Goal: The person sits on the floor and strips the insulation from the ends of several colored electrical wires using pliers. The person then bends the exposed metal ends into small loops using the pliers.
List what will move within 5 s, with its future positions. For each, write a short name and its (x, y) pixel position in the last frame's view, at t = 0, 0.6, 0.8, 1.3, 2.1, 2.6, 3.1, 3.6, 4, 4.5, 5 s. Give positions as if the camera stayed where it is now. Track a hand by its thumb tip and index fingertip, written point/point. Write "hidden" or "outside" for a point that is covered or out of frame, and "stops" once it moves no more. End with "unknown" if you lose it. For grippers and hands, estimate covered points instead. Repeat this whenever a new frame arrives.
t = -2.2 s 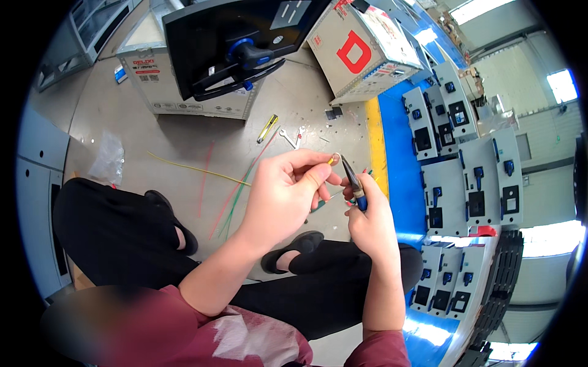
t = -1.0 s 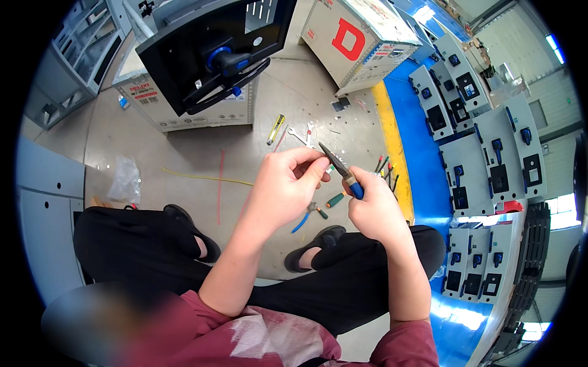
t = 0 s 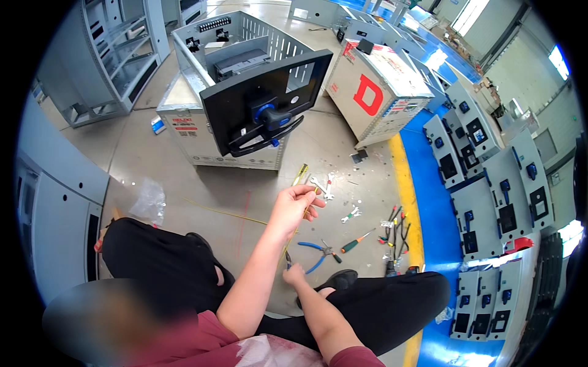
needle-nose pliers with dark blue handles: (288, 261) (300, 257) (298, 258) (299, 257) (294, 265) stops
cutting pliers with light blue handles: (320, 254) (320, 254) (320, 254) (320, 254) (320, 254) (318, 246) (315, 229) (348, 207) (363, 198) (311, 195) (308, 205)
long yellow wire: (253, 219) (271, 218) (273, 224) (273, 224) (273, 224) (273, 224) (273, 224) (273, 224) (273, 224) (273, 224) hidden
long red wire: (279, 223) (279, 223) (279, 223) (291, 218) (335, 249) (337, 238) (334, 236) (293, 197) (181, 195) (185, 175) (193, 190)
left hand: (313, 193)/(320, 191) (255, 215)/(250, 212) (271, 254)/(266, 250) (261, 252)/(258, 252) (297, 246)/(298, 249) (301, 192)/(308, 193) (323, 201)/(334, 194) (315, 237)/(335, 230) (280, 199)/(298, 186) (284, 200)/(288, 187) (285, 223)/(290, 202)
right hand: (284, 268)/(295, 263) (289, 266)/(305, 260) (287, 265)/(302, 262) (292, 257)/(302, 257) (311, 208)/(300, 210) (309, 254)/(321, 263) (316, 239)/(320, 236) (361, 207)/(345, 195) (368, 187)/(352, 184) (295, 205)/(317, 163) (295, 210)/(310, 173)

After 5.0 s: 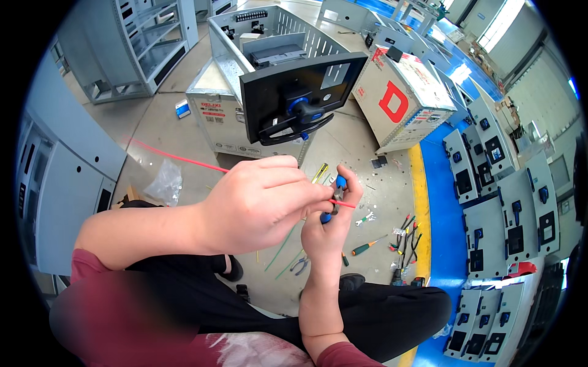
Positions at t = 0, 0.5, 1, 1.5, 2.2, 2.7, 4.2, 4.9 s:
needle-nose pliers with dark blue handles: (300, 264) (300, 264) (300, 264) (300, 264) (300, 264) (300, 264) (308, 257) (394, 133)
cutting pliers with light blue handles: (334, 199) (334, 201) (339, 204) (341, 210) (371, 197) (383, 182) (347, 255) (347, 255)
long red wire: (223, 171) (218, 180) (216, 187) (216, 189) (208, 207) (335, 239) (337, 190) (266, 175)
left hand: (316, 211)/(325, 191) (310, 212)/(319, 194) (315, 224)/(321, 206) (316, 219)/(321, 210) (312, 249)/(324, 247) (335, 257)/(319, 250) (329, 195)/(318, 196) (315, 114)/(329, 114)
right hand: (320, 204)/(339, 168) (321, 205)/(338, 171) (324, 203)/(340, 176) (321, 197)/(343, 182) (347, 160)/(383, 171) (368, 140)/(396, 149) (300, 259)/(312, 266) (394, 156)/(387, 135)

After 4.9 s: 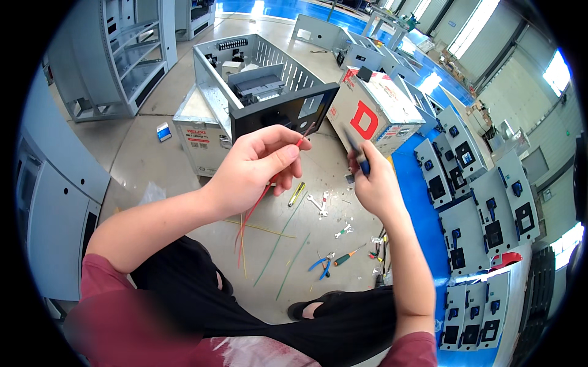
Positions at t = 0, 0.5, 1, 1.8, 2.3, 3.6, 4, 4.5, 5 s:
needle-nose pliers with dark blue handles: (360, 158) (395, 189) (401, 213) (397, 221) (396, 221) (363, 244) (347, 256) (346, 265) (349, 262)
long red wire: (259, 200) (301, 222) (315, 257) (377, 210) (371, 207) (354, 213) (352, 220) (353, 231) (350, 232)
left hand: (296, 149)/(307, 148) (378, 170)/(378, 174) (373, 201)/(380, 200) (375, 213)/(379, 214) (368, 214)/(377, 208) (351, 214)/(353, 220) (349, 222)/(350, 228) (349, 232)/(350, 234) (350, 229)/(351, 232)
right hand: (362, 175)/(355, 157) (397, 205)/(395, 187) (405, 223)/(404, 206) (399, 231)/(396, 214) (399, 230)/(396, 216) (367, 265)/(354, 250) (362, 271)/(351, 259) (359, 275)/(353, 261) (356, 276)/(354, 267)

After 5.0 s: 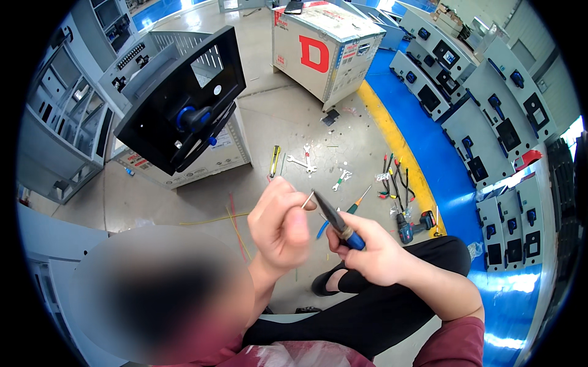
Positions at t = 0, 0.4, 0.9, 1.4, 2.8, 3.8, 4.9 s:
needle-nose pliers with dark blue handles: (341, 228) (355, 177) (365, 194) (345, 230) (381, 255) (440, 243) (408, 223)
long red wire: (304, 206) (318, 163) (328, 168) (321, 187) (254, 192) (252, 252) (277, 198)
left hand: (300, 202)/(306, 204) (315, 169)/(320, 167) (316, 173)/(326, 168) (321, 193)/(330, 183) (337, 224)/(341, 216) (381, 286)/(412, 275) (369, 213)/(378, 203)
right hand: (344, 255)/(337, 244) (354, 193)/(360, 181) (367, 232)/(345, 222) (365, 270)/(341, 268) (377, 267)/(366, 262) (429, 207)/(438, 211) (397, 232)/(375, 221)

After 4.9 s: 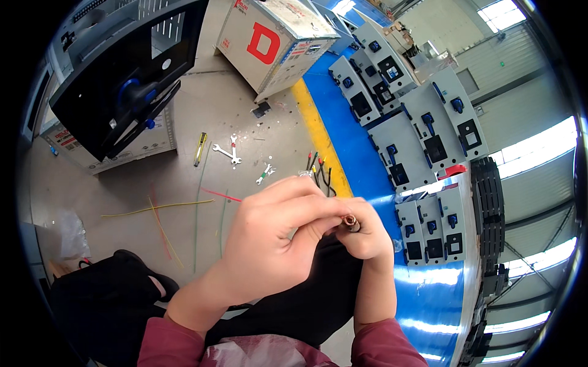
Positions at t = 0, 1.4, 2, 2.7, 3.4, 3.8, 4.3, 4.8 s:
needle-nose pliers with dark blue handles: (353, 225) (348, 203) (341, 196) (338, 200) (339, 199) (342, 210) stops
long red wire: (234, 199) (228, 236) (317, 191) (324, 190) (213, 257) (328, 208) stops
left hand: (332, 218)/(343, 210) (322, 207)/(322, 202) (316, 197)/(317, 193) (322, 198)/(322, 194) (313, 200)/(314, 194) (324, 211)/(326, 209) (321, 215)/(322, 215) (319, 215)/(322, 213)
right hand: (341, 233)/(322, 223) (353, 211)/(341, 197) (342, 211)/(328, 195) (339, 211)/(331, 196) (351, 207)/(346, 197) (341, 215)/(331, 201) (347, 216)/(340, 204) (341, 215)/(337, 204)

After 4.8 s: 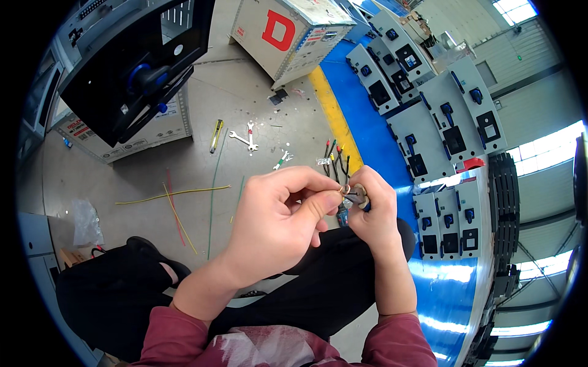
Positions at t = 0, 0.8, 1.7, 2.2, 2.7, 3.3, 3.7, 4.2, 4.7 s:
needle-nose pliers with dark blue handles: (359, 197) (355, 188) (385, 202) (355, 176) (347, 181) (341, 176) (341, 173) (333, 173) (338, 166)
long red wire: (341, 193) (344, 180) (368, 209) (310, 214) (327, 164) (291, 196) (274, 225) (267, 230) (260, 218)
left hand: (334, 197)/(337, 196) (337, 185)/(336, 183) (362, 207)/(361, 206) (330, 175)/(334, 170) (325, 166)/(327, 164) (315, 165)/(316, 170) (308, 149)/(313, 154) (303, 151)/(308, 154) (293, 149)/(298, 148)
right hand: (358, 201)/(354, 189) (350, 195)/(338, 176) (371, 185)/(388, 186) (352, 191)/(336, 170) (354, 197)/(343, 184) (357, 189)/(349, 178) (348, 191)/(332, 176) (346, 188)/(333, 175) (344, 186)/(332, 175)

